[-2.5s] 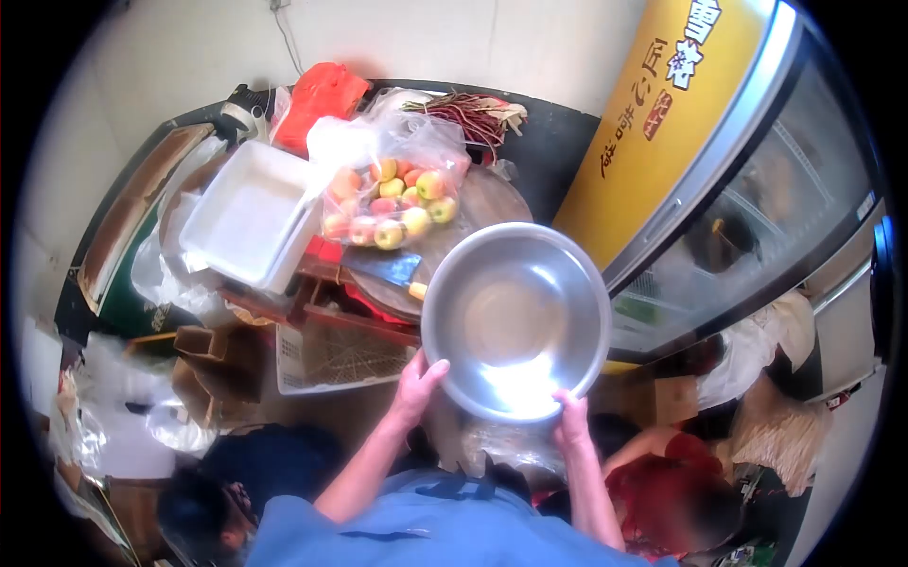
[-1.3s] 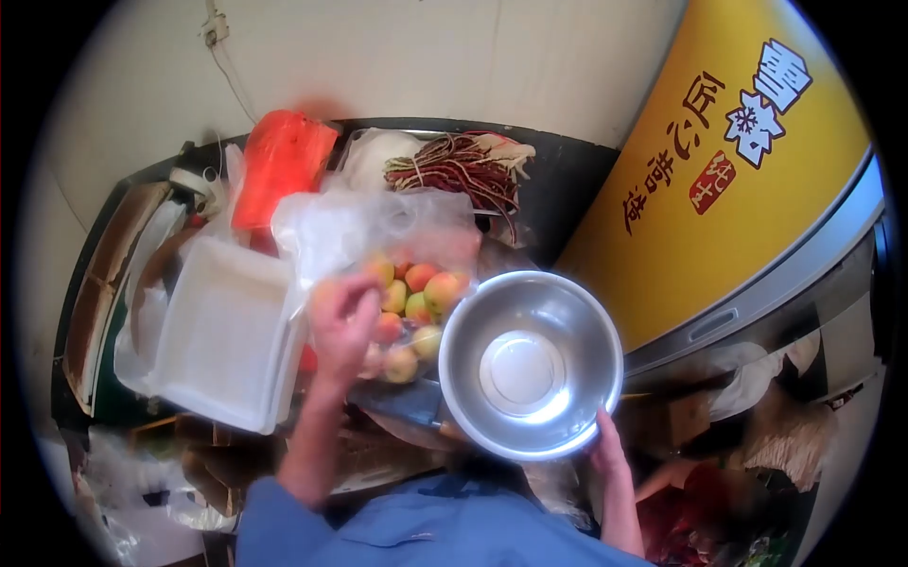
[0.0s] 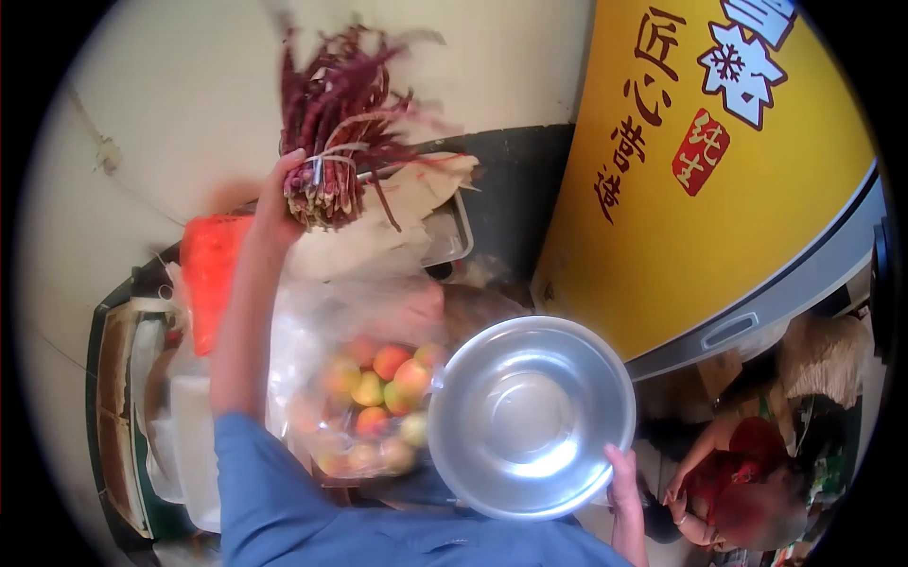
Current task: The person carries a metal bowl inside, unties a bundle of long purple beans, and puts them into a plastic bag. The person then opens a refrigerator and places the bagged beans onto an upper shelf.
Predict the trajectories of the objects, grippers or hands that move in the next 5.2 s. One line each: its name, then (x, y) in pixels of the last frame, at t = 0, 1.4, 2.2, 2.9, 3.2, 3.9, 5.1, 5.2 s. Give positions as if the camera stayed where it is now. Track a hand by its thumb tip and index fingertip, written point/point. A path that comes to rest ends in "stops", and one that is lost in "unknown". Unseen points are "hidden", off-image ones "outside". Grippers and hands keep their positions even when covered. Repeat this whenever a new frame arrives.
bundle of long purple beans: (340, 128) (293, 412) (338, 420) (341, 420) (336, 423) (312, 430) (332, 434) (334, 434)
white plastic string: (329, 159) (310, 457) (353, 474) (340, 482) (331, 482) (309, 459) (334, 491) (336, 492)
left hand: (308, 158)/(332, 163) (292, 478)/(322, 449) (334, 480)/(354, 457) (332, 479)/(350, 447) (323, 485)/(351, 452) (293, 471)/(327, 453) (330, 510)/(337, 457) (331, 508)/(332, 455)
right hand: (609, 448)/(601, 437) (426, 499)/(413, 486) (364, 465)/(351, 456) (347, 466)/(350, 466) (331, 460)/(334, 459) (346, 477)/(344, 471) (354, 492)/(344, 479) (356, 493)/(347, 482)

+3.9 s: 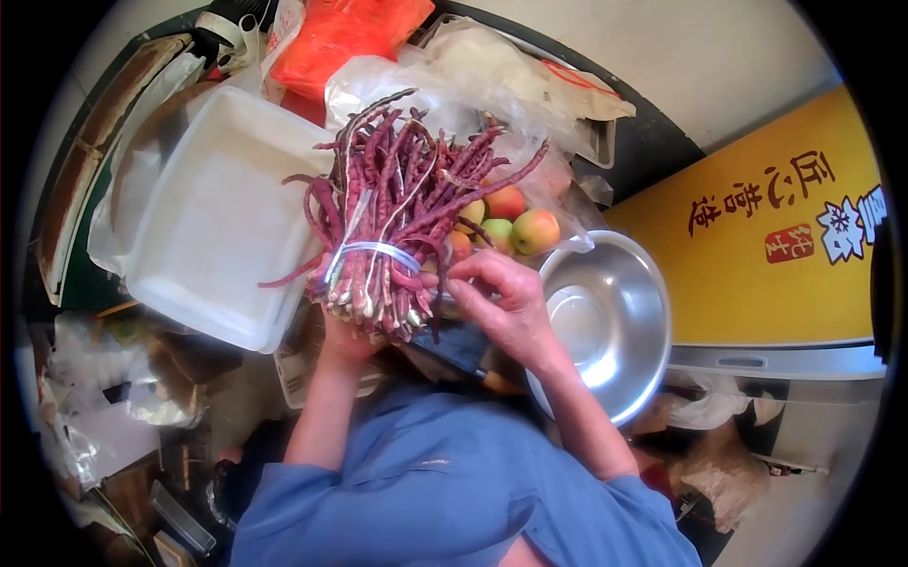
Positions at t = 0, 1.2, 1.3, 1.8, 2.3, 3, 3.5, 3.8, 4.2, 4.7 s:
bundle of long purple beans: (390, 220) (428, 233) (432, 233) (439, 230) (433, 219) (430, 200) (425, 172) (408, 155) (334, 167) (321, 186)
white plastic string: (377, 249) (421, 298) (422, 300) (426, 303) (425, 296) (423, 268) (420, 242) (387, 223) (317, 192) (319, 236)
left hand: (344, 255)/(406, 252) (421, 320)/(423, 262) (423, 319)/(419, 256) (432, 318)/(411, 248) (416, 299)/(395, 232) (408, 268)/(393, 215) (402, 238)/(388, 192) (363, 219)/(371, 196) (294, 212)/(333, 193) (277, 261)/(282, 244)
right hand: (457, 285)/(460, 277) (460, 309)/(463, 286) (458, 312)/(460, 291) (459, 319)/(465, 309) (449, 313)/(459, 314) (444, 296)/(452, 290) (438, 269)/(451, 264) (408, 252)/(417, 244) (397, 254)/(394, 237) (378, 274)/(378, 264)

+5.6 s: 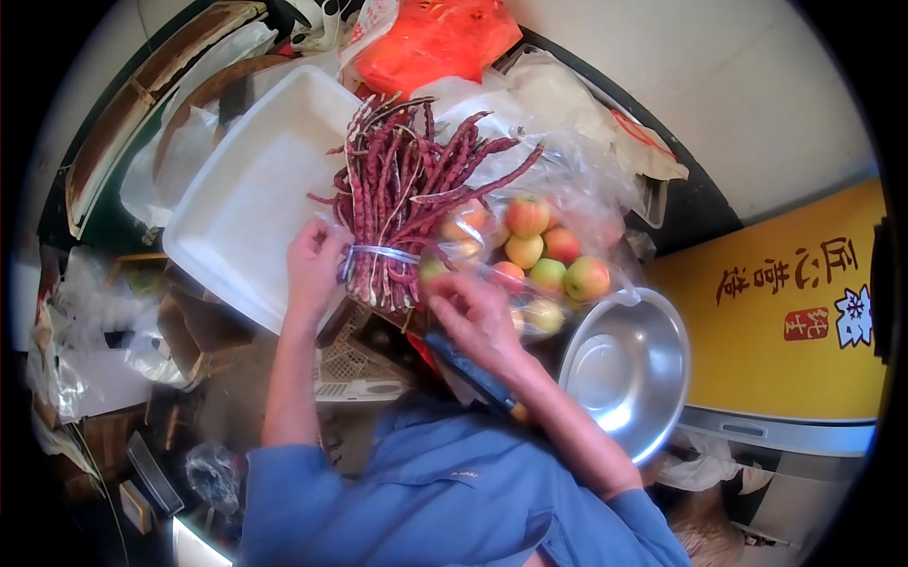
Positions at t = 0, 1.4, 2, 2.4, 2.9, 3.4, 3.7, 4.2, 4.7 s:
bundle of long purple beans: (399, 198) (387, 210) (388, 212) (392, 210) (381, 189) (371, 200) (383, 204) (389, 201) (377, 201)
cleaver with wooden handle: (471, 370) (471, 370) (471, 370) (469, 356) (479, 361) (476, 361) (473, 372) (475, 360) (406, 278)
white plastic string: (380, 251) (395, 249) (408, 246) (403, 247) (364, 192) (360, 227) (379, 246) (387, 250) (367, 258)
left hand: (340, 232)/(342, 238) (344, 257)/(352, 249) (377, 268)/(364, 271) (372, 264)/(361, 265) (328, 193)/(319, 191) (326, 234)/(325, 239) (348, 247)/(347, 251) (351, 256)/(350, 257) (352, 258)/(349, 260)
right hand: (438, 301)/(439, 286) (439, 297)/(440, 286) (455, 370)/(453, 364) (487, 400)/(495, 391) (504, 408)/(510, 389) (500, 411)/(506, 391) (499, 430)/(504, 405) (481, 438)/(477, 419) (410, 349)/(403, 334)

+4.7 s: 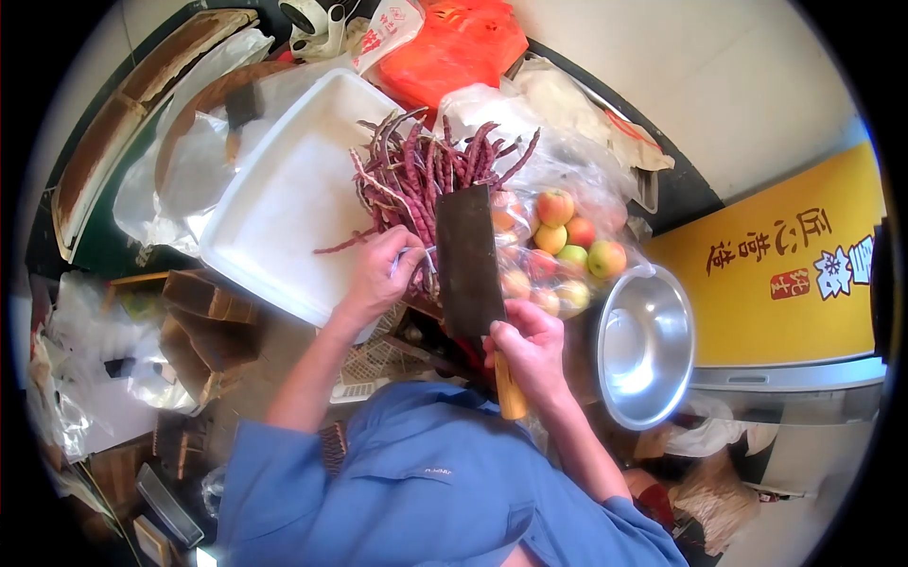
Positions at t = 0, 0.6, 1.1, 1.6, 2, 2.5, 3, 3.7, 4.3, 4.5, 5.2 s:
cleaver with wooden handle: (471, 266) (458, 233) (462, 218) (469, 220) (472, 211) (484, 214) (547, 340) (534, 356) (508, 370) (517, 339) (523, 332)
white plastic string: (423, 252) (423, 255) (426, 256) (432, 252) (433, 251) (430, 247) (477, 232) (477, 232) (477, 232) (477, 232) (460, 222)
left hand: (421, 251)/(417, 254) (420, 249)/(417, 255) (421, 250)/(416, 255) (422, 250)/(417, 254) (423, 248)/(418, 255) (420, 247)/(417, 254) (394, 259)/(390, 255) (422, 257)/(435, 262) (436, 232)/(441, 231) (422, 227)/(434, 227) (413, 232)/(436, 231)
right hand: (496, 325)/(486, 313) (481, 284)/(471, 274) (480, 272)/(472, 267) (480, 271)/(476, 274) (481, 263)/(474, 263) (497, 270)/(493, 263) (572, 393)/(570, 379) (561, 399)/(561, 388) (547, 395)/(546, 382) (550, 376)/(554, 356) (492, 239)/(487, 205)

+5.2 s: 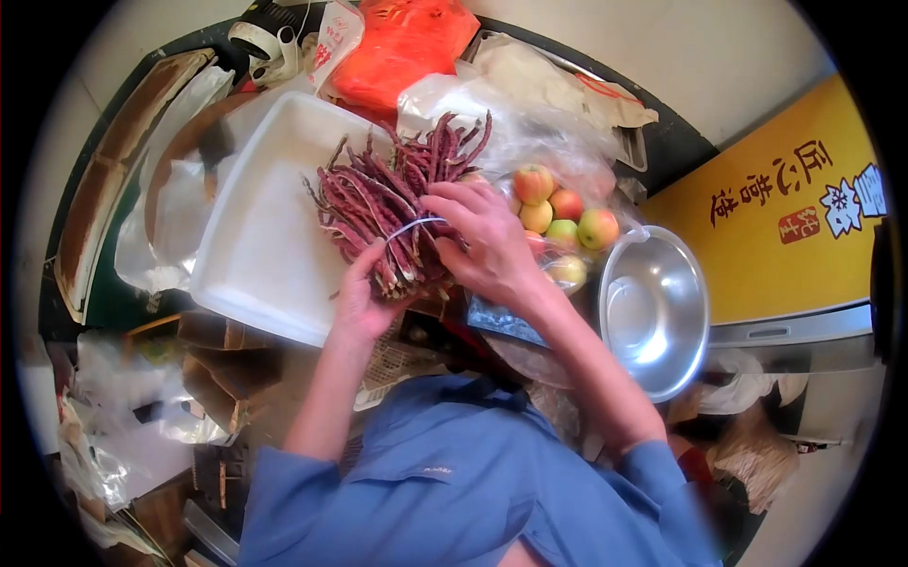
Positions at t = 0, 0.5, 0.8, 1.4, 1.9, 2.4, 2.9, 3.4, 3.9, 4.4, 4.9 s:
bundle of long purple beans: (397, 206) (393, 206) (394, 208) (396, 208) (396, 213) (392, 212) (396, 211) (387, 206) (392, 205) (387, 210) (367, 223)
white plastic string: (413, 224) (398, 220) (407, 218) (426, 222) (418, 237) (480, 138) hidden hidden hidden hidden hidden
left hand: (381, 239)/(408, 233) (369, 237)/(402, 234) (382, 238)/(405, 232) (383, 240)/(404, 236) (378, 237)/(404, 233) (366, 233)/(407, 229) (365, 228)/(404, 228) (368, 235)/(390, 233) (379, 241)/(394, 233) (375, 245)/(392, 239) (355, 257)/(380, 255)
right hand: (455, 233)/(441, 200) (429, 219)/(427, 213) (435, 215)/(435, 208) (459, 167)/(459, 166) (472, 231)/(472, 224) (640, 81)/(630, 64) (518, 181)/(526, 155) (386, 288)/(386, 240) (399, 289)/(398, 245) (397, 305)/(402, 254) (381, 327)/(373, 270)

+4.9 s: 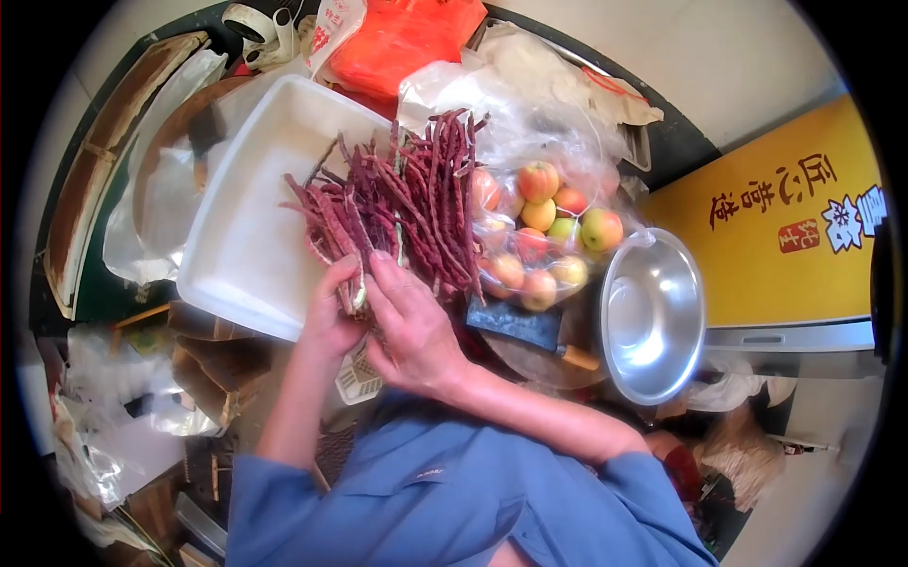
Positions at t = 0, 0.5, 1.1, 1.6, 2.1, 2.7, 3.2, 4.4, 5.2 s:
bundle of long purple beans: (366, 220) (332, 225) (333, 233) (334, 234) (335, 239) (334, 243) (334, 245) (328, 239) (322, 240)
left hand: (353, 256)/(380, 254) (335, 266)/(353, 258) (341, 271)/(364, 261) (342, 273)/(363, 260) (338, 275)/(364, 260) (341, 273)/(363, 257) (334, 277)/(372, 267) (345, 279)/(363, 258) (333, 283)/(370, 275)
right hand: (381, 332)/(375, 273) (373, 326)/(360, 283) (374, 284)/(389, 246) (368, 274)/(383, 244) (383, 258)/(386, 235) (388, 267)/(378, 244) (405, 241)/(399, 225) (366, 280)/(363, 241) (380, 250)/(380, 203)

